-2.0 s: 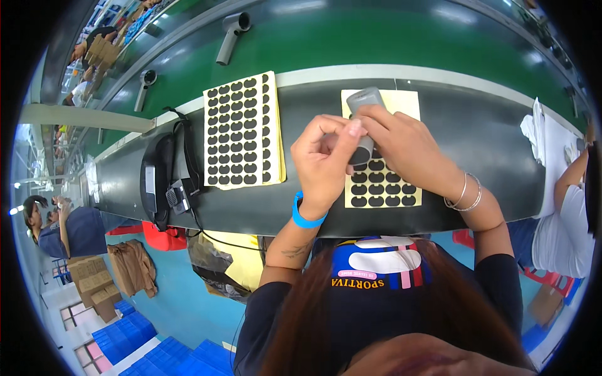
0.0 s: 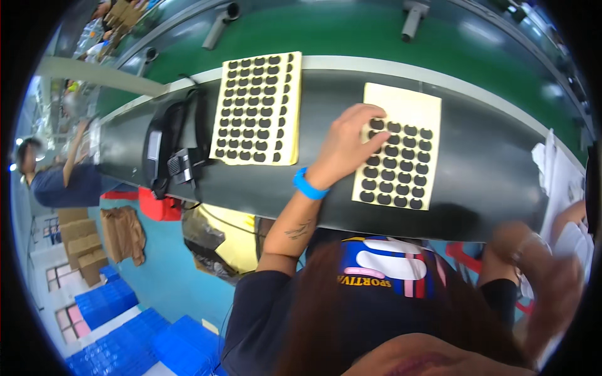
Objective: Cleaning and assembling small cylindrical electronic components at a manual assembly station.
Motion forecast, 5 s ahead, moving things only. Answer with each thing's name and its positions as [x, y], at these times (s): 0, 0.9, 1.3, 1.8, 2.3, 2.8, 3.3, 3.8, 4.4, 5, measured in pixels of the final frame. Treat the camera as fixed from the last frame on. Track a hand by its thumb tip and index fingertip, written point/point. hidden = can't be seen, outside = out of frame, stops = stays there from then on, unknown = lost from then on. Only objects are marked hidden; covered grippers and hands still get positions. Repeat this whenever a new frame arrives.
gray handheld fan: [414, 19] [414, 19] [414, 19] [414, 19] [414, 19] [414, 19] [414, 19] [414, 19] [314, 8] [423, 65]
black oval sticker: hidden [378, 121] [422, 111] [425, 101] [438, 105] [445, 106] [449, 111] [457, 100] [451, 100] hidden
left hand: [387, 136]/[386, 116] [385, 161]/[373, 105] [391, 183]/[400, 149] [271, 312]/[301, 324] [262, 322]/[296, 335] [262, 347]/[297, 361] [272, 359]/[308, 368] [298, 37]/[285, 23] [319, 34]/[323, 31] [417, 127]/[409, 83]

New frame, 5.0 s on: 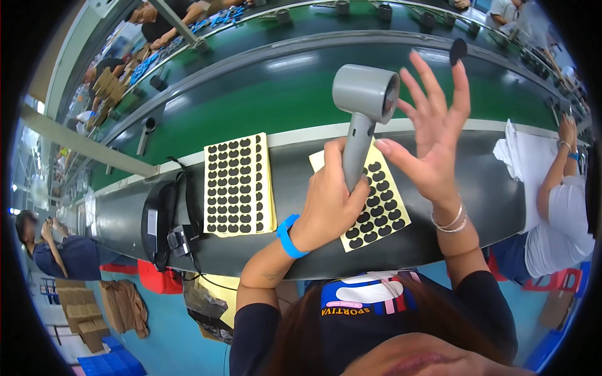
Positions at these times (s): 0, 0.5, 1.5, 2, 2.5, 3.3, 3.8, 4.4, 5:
gray handheld fan: [361, 122] [394, 121] [366, 120] [355, 136] [356, 136] [381, 129] [386, 142] [398, 158] [343, 113]
black oval sticker: [458, 51] [443, 50] [406, 47] [357, 84] [347, 102] [449, 45] [443, 55] [434, 58] [437, 78]
left hand: [363, 178]/[349, 143] [385, 171]/[380, 132] [348, 132]/[384, 133] [334, 139]/[364, 140] [334, 138]/[359, 134] [373, 177]/[384, 168] [374, 194]/[377, 180] [382, 198]/[385, 171] [349, 148]/[345, 136]
right hand: [381, 140]/[456, 63] [406, 101]/[448, 62] [387, 110]/[412, 58] [375, 156]/[372, 90] [351, 165]/[359, 103] [398, 121]/[451, 56] [427, 122]/[447, 65] [446, 100]/[436, 66] [427, 104]/[444, 82]

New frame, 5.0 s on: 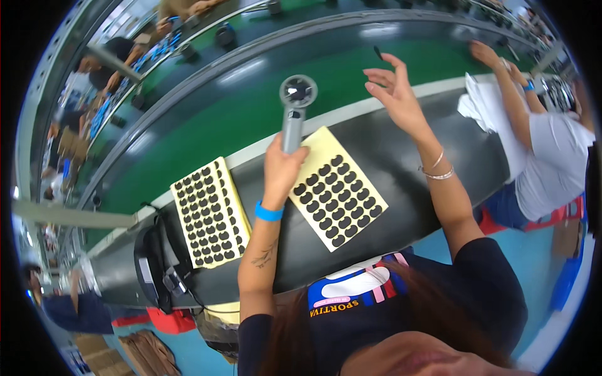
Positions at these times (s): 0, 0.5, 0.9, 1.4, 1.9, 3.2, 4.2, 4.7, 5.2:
gray handheld fan: [295, 113] [332, 130] [342, 142] [339, 140] [358, 138] [337, 129] [350, 134] [350, 134] [354, 115]
white wiping cloth: [475, 105] [452, 115] [358, 115] [355, 117] [405, 86] [415, 123] [424, 108] [460, 122] [460, 122]
black oval sticker: [378, 53] [461, 89] [383, 48] [375, 49] [434, 41] [419, 92] [420, 69] [420, 52] [381, 8]
left hand: [305, 150]/[299, 138] [337, 163]/[328, 153] [345, 170]/[337, 160] [341, 170]/[332, 161] [356, 176]/[346, 163] [343, 170]/[333, 160] [353, 182]/[341, 168] [359, 179]/[345, 166] [371, 159]/[355, 146]
right hand: [374, 82]/[387, 55] [454, 113]/[465, 91] [357, 113]/[383, 61] [357, 111]/[376, 57] [410, 77]/[434, 49] [418, 116]/[424, 95] [464, 79]/[491, 66] [417, 93]/[426, 57] [379, 76]/[384, 20]

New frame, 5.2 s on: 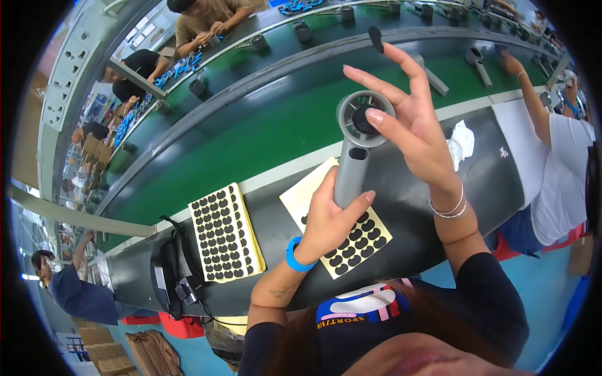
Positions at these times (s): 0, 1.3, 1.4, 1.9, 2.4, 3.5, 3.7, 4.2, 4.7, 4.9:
gray handheld fan: [357, 149] [463, 121] [472, 128] [501, 99] [498, 88] [338, 83] [241, 116] [230, 136] [229, 131] [228, 137]
black oval sticker: [376, 39] [548, 77] [554, 82] [564, 95] [560, 90] [565, 95] [566, 95] [561, 81] [555, 67] [553, 69]
left hand: [372, 194]/[359, 180] [461, 156]/[459, 128] [469, 153]/[463, 130] [509, 115]/[505, 117] [503, 108]/[499, 104] [367, 84]/[367, 88] [255, 117]/[254, 118] [250, 144]/[242, 139] [265, 132]/[241, 125] [332, 115]/[311, 113]
right hand: [374, 114]/[382, 51] [532, 72]/[547, 70] [539, 81]/[551, 85] [551, 97]/[562, 102] [546, 91]/[561, 99] [558, 102]/[562, 100] [551, 92]/[560, 95] [544, 83]/[554, 77] [548, 86]/[552, 75] [541, 76]/[545, 64]

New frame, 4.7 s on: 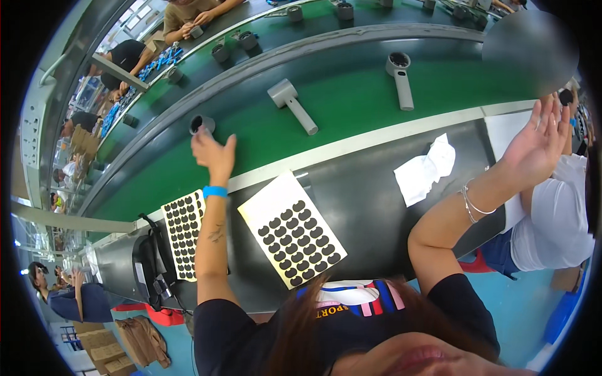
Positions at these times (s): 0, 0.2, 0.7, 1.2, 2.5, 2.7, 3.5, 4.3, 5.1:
gray handheld fan: [203, 130] [122, 211] stops
gray handheld fan: [293, 105] [293, 105] [273, 119] [307, 185] [312, 201] [309, 202] [300, 210] [291, 217] [255, 214]
black oval sticker: [565, 97] [563, 101] [552, 122] [284, 255] [273, 258] [273, 257] [271, 259] [278, 260] [245, 242]
left hand: [234, 136]/[211, 128] [300, 121]/[279, 117] [249, 148]/[235, 136] [272, 245]/[264, 234] [281, 262]/[270, 241] [281, 262]/[270, 241] [280, 262]/[270, 241] [279, 260]/[273, 244] [249, 242]/[236, 230]
right hand: [552, 118]/[559, 104] [545, 107]/[553, 91] [533, 152]/[547, 133] [295, 255]/[289, 247] [282, 256]/[288, 232] [282, 255]/[287, 232] [279, 258]/[287, 232] [289, 256]/[290, 231] [283, 253]/[290, 226]

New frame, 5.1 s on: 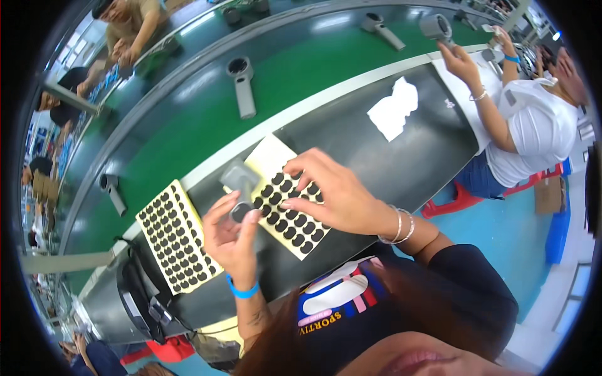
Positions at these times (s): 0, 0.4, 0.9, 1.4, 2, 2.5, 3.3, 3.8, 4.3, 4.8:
gray handheld fan: [240, 191] [176, 116] [167, 118] stops
gray handheld fan: [242, 86] [242, 86] [242, 86] [242, 86] [242, 86] [180, 123] [222, 185] stops
black oval sticker: [242, 212] [191, 128] hidden hidden hidden hidden hidden hidden hidden hidden
black oval sticker: hidden hidden hidden [320, 159] [326, 164] [331, 131] [279, 189] [271, 194] stops
left hand: [246, 211]/[229, 200] [196, 125]/[190, 118] [215, 145]/[211, 127] [296, 217]/[267, 171] [297, 222]/[273, 170] [201, 143]/[187, 146] [266, 196]/[240, 176] [280, 210]/[248, 183] [281, 208]/[251, 181] [275, 207]/[251, 182]
right hand: [289, 207]/[290, 173] [295, 177]/[296, 163] [311, 157]/[310, 149] [324, 164]/[319, 159] [322, 161]/[321, 156] [342, 130]/[343, 126] [293, 180]/[294, 146] [285, 188]/[285, 157] stops

